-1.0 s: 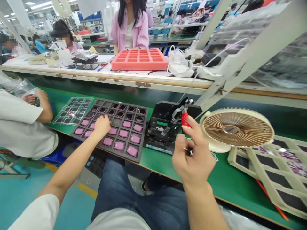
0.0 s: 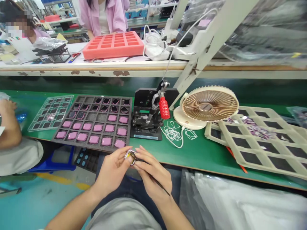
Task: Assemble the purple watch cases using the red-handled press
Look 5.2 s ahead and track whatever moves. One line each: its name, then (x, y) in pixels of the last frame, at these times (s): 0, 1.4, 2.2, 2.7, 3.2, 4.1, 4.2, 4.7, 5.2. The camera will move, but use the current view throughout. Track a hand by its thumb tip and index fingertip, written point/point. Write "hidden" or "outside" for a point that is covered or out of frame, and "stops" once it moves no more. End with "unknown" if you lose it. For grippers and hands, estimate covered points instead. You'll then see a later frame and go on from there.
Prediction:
black tweezers: (157, 181) (189, 138) (252, 116) hidden hidden (239, 115) (242, 113) (226, 162) (149, 176)
purple watch case: (130, 157) (137, 157) (143, 171) (140, 174) (142, 172) (145, 173) (145, 172) (142, 153) (137, 154)
left hand: (134, 156)/(133, 148) (138, 154)/(141, 150) (141, 165)/(146, 161) (139, 169)/(143, 166) (140, 168)/(144, 164) (144, 168)/(148, 165) (143, 167)/(147, 161) (140, 149)/(140, 145) (137, 154)/(133, 147)
right hand: (138, 167)/(136, 166) (184, 131)/(182, 131) (274, 96)/(244, 105) unknown

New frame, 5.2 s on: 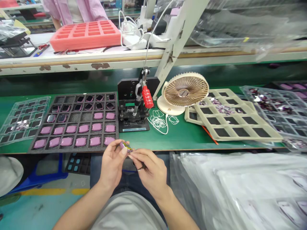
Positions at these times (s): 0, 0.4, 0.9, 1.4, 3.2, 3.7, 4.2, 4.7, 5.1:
black tweezers: (141, 167) (146, 167) hidden hidden hidden hidden (154, 148) (153, 174) (151, 180)
purple watch case: (127, 148) (131, 152) (150, 171) (216, 178) hidden hidden (126, 162) (126, 155) (127, 157)
purple watch back cover: hidden hidden hidden hidden hidden hidden (136, 153) (128, 153) (128, 155)
white plastic tray of watch covers: (273, 198) (273, 198) (273, 198) hidden (300, 189) stops
left hand: (126, 148)/(122, 142) (130, 155)/(126, 147) (147, 169)/(147, 156) (223, 183)/(220, 176) unknown
right hand: (134, 157)/(129, 155) (134, 158)/(134, 155) (168, 195)/(170, 179) unknown

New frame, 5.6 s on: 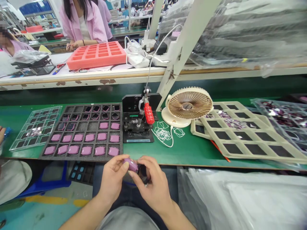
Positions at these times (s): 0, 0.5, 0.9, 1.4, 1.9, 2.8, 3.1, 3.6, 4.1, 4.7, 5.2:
red press handle: (149, 114) (149, 114) (149, 114) (150, 68) (144, 73) (144, 73) (144, 73) (144, 73) (148, 96) (148, 113) (148, 113)
black tweezers: (159, 177) (165, 160) (169, 149) (182, 116) (153, 131) (129, 144) (137, 120) (169, 34) (166, 102) (175, 149) (159, 154)
purple watch case: (131, 165) (141, 161) (143, 156) (145, 147) (127, 155) hidden hidden hidden (124, 138) hidden hidden
purple watch case: (74, 118) (74, 118) (74, 118) (74, 118) (74, 118) (74, 118) (74, 118) (74, 118) (74, 118) (70, 125) (66, 132)
purple watch case: hidden hidden hidden (137, 129) (137, 130) (123, 137) (89, 126) (92, 127) stops
purple watch back cover: (131, 164) (141, 160) (143, 155) (145, 146) (127, 155) hidden hidden hidden (124, 137) hidden hidden
left hand: (128, 164)/(128, 157) (135, 163)/(135, 152) (135, 154)/(140, 149) (141, 146)/(144, 144) (124, 153)/(128, 148) (139, 133)/(134, 127) (142, 145)/(141, 131) (145, 142)/(140, 129) (83, 143)/(89, 137) (77, 125)/(74, 122) (70, 127)/(73, 126)
right hand: (133, 171)/(135, 162) (140, 162)/(146, 173) (157, 140)/(151, 142) (165, 108)/(169, 92) (139, 133)/(137, 128) (121, 142)/(119, 134) (88, 129)/(90, 124) (152, 33)/(153, 51) (147, 87)/(150, 71) (174, 136)/(165, 139) (150, 150)/(149, 146)

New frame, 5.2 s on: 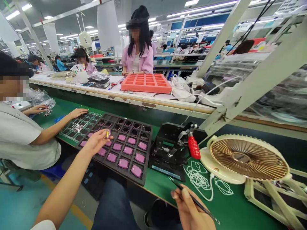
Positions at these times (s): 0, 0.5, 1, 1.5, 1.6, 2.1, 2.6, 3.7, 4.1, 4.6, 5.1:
black tweezers: (194, 199) (169, 215) (174, 219) (173, 226) (175, 226) (229, 227) (251, 219) hidden hidden (186, 217) (182, 214)
purple watch case: (107, 134) (145, 178) (148, 181) (150, 182) (151, 182) (152, 182) (157, 191) (165, 221) (164, 217) (156, 181) (157, 186)
left hand: (109, 131)/(109, 131) (150, 179)/(148, 172) (152, 181)/(150, 173) (155, 183)/(152, 174) (153, 182)/(153, 173) (153, 179)/(153, 173) (154, 184)/(157, 182) (163, 211)/(165, 207) (162, 207)/(165, 201) (150, 180)/(149, 177) (156, 193)/(149, 180)
right hand: (182, 188)/(179, 183) (152, 195)/(152, 186) (156, 199)/(153, 188) (157, 201)/(154, 192) (157, 200)/(155, 192) (209, 198)/(211, 192) (248, 200)/(222, 197) outside outside (159, 195)/(155, 199) (164, 194)/(159, 200)

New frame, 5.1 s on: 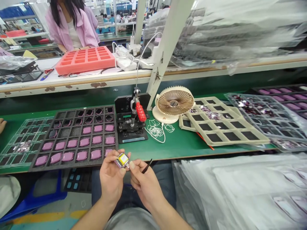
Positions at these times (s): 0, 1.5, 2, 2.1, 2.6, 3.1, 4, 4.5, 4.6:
black tweezers: (147, 167) outside (184, 196) (183, 194) (185, 185) (174, 201) (173, 187) (172, 197) (172, 198)
purple watch case: (122, 160) hidden hidden hidden (157, 181) (144, 175) stops
purple watch back cover: hidden outside (164, 186) (161, 186) (164, 173) (146, 174) stops
right hand: (131, 162)/(130, 167) outside (163, 186)/(167, 189) (164, 187)/(167, 190) (166, 182)/(164, 175) (150, 182)/(147, 176) (150, 180)/(147, 174) (149, 183)/(145, 176) (149, 183)/(145, 176)

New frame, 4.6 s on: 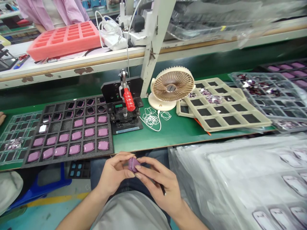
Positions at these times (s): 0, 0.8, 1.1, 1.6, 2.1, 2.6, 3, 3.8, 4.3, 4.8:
red press handle: (129, 100) (129, 100) (129, 100) (129, 100) (129, 100) (130, 102) (118, 53) stops
black tweezers: (163, 188) (146, 191) (142, 185) (151, 157) (149, 154) (135, 116) (150, 120) (144, 133) (140, 140) hidden
purple watch case: hidden hidden hidden hidden hidden hidden (124, 122) (133, 119) (125, 132) (59, 130)
purple watch case: (134, 165) (131, 162) (129, 165) (134, 158) (134, 158) (132, 131) (118, 137) (123, 122) hidden hidden
purple watch back cover: hidden hidden hidden hidden hidden hidden (122, 122) (133, 118) (126, 131) (61, 129)
purple watch back cover: (135, 165) (131, 161) (129, 164) (134, 157) (134, 157) (132, 131) (118, 137) (123, 121) hidden hidden
left hand: (134, 175)/(131, 157) (131, 166)/(130, 154) (127, 164)/(126, 157) (133, 163)/(133, 151) (126, 159)/(134, 154) (127, 133)/(132, 131) (116, 138)/(120, 133) (118, 126)/(123, 121) (133, 128)/(132, 120) (135, 128)/(127, 117)
right hand: (140, 174)/(135, 168) (137, 171)/(131, 163) (131, 170)/(132, 172) (136, 152)/(141, 165) (134, 149)/(139, 164) (124, 105)/(117, 93) (137, 110)/(135, 110) (133, 123)/(130, 116) (122, 136)/(121, 128) (57, 133)/(61, 129)

